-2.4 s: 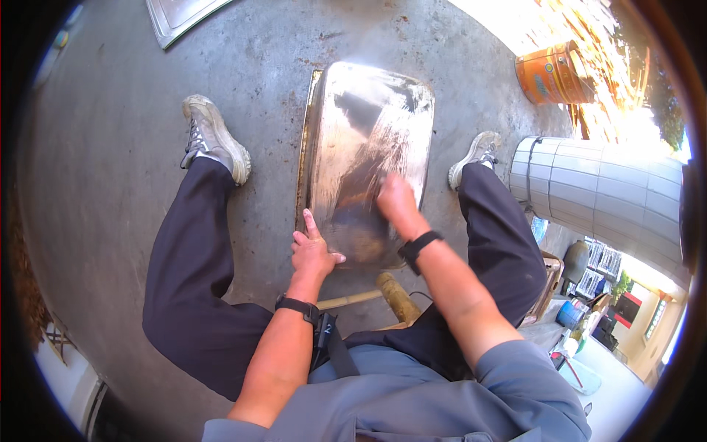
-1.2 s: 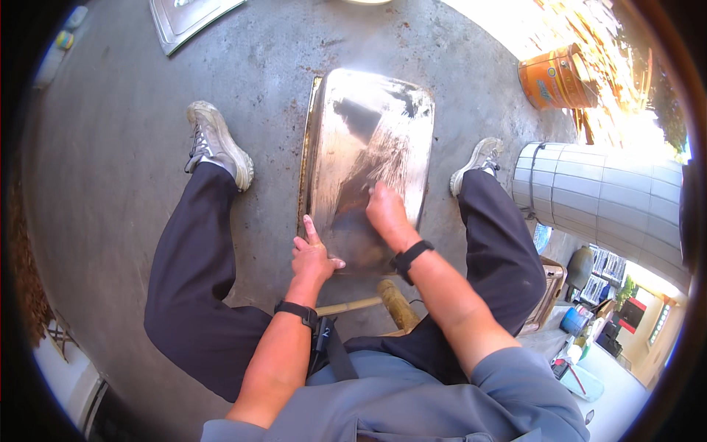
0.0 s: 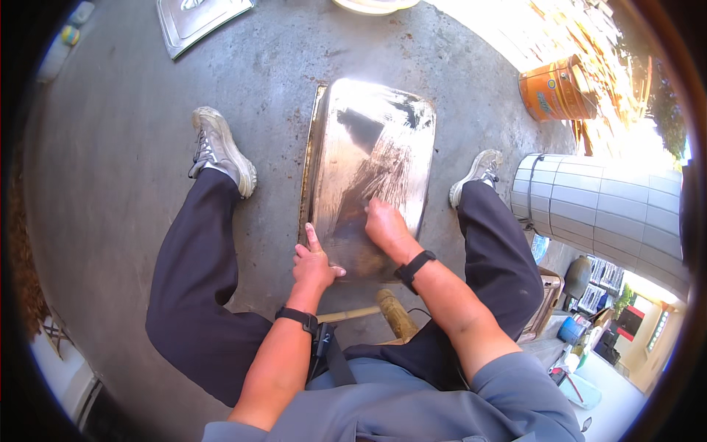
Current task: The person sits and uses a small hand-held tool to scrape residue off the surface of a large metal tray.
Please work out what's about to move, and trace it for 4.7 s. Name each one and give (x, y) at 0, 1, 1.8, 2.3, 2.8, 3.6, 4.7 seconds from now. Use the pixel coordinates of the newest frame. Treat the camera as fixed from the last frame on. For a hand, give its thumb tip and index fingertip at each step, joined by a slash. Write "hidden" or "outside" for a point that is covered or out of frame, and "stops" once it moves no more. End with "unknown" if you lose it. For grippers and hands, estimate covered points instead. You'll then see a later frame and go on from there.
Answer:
small metal scraper blade: (367, 203) (395, 173) (380, 185) (358, 210) (364, 203) (372, 190) (377, 186)
right hand: (374, 202)/(376, 202) (382, 196)/(382, 195) (379, 190)/(382, 191) (363, 210)/(364, 209) (368, 207)/(370, 208) (372, 195)/(374, 196) (378, 190)/(379, 191)

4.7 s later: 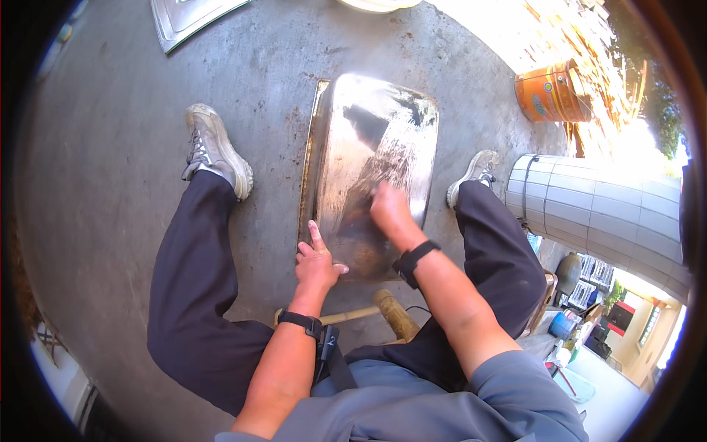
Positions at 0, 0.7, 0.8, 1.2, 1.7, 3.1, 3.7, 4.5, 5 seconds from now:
small metal scraper blade: (374, 190) (375, 180) (349, 207) (375, 175) (362, 187) (369, 172) (375, 164) (371, 164) (368, 169)
right hand: (376, 194)/(377, 195) (376, 187)/(375, 187) (355, 206)/(358, 207) (373, 178)/(376, 180) (367, 189)/(366, 186) (374, 182)/(374, 180) (380, 175)/(379, 172) (378, 174)/(378, 172) (373, 178)/(374, 174)

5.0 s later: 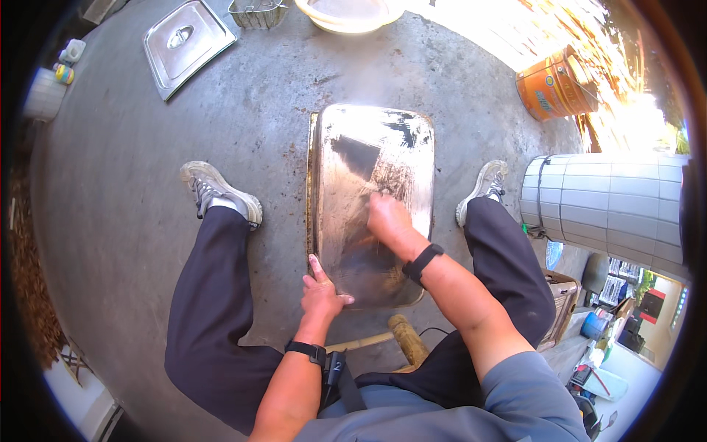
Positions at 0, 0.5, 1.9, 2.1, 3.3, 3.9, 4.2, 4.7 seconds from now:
small metal scraper blade: (369, 197) (369, 194) (370, 192) (371, 192) (372, 188) (371, 198) (375, 199) (386, 189)

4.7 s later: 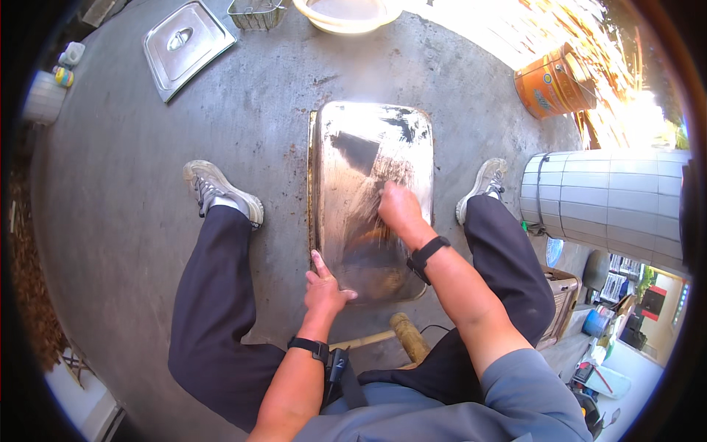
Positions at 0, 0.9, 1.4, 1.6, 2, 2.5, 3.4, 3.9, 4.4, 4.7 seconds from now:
small metal scraper blade: (383, 189) (378, 188) (374, 200) (360, 214) (381, 189) (374, 199) (375, 186) (362, 208) (386, 189) (391, 178)
right hand: (378, 198)/(382, 198) (373, 202)/(378, 203) (374, 205)/(377, 203) (366, 213)/(371, 213) (375, 198)/(381, 199) (374, 199)/(379, 200) (375, 198)/(378, 198) (373, 211)/(373, 207) (378, 202)/(382, 203) (381, 196)/(386, 197)

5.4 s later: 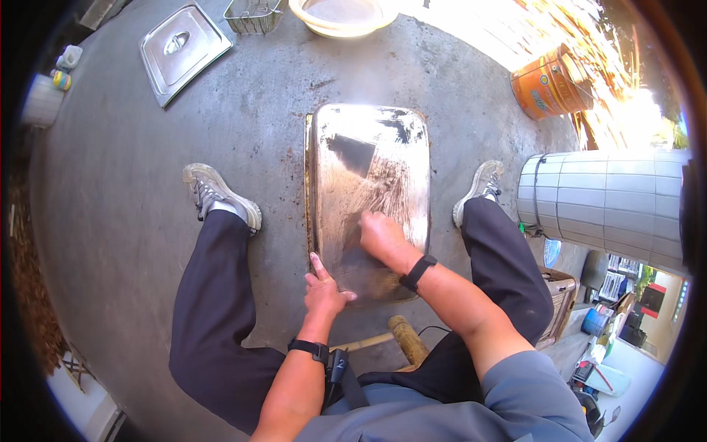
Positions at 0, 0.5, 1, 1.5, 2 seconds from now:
small metal scraper blade: (360, 218) (387, 186) (373, 201) (364, 219) (396, 181)
right hand: (372, 219)/(372, 216) (381, 205)/(385, 202) (378, 208)/(380, 205) (370, 216)/(375, 215) (388, 203)/(390, 201)

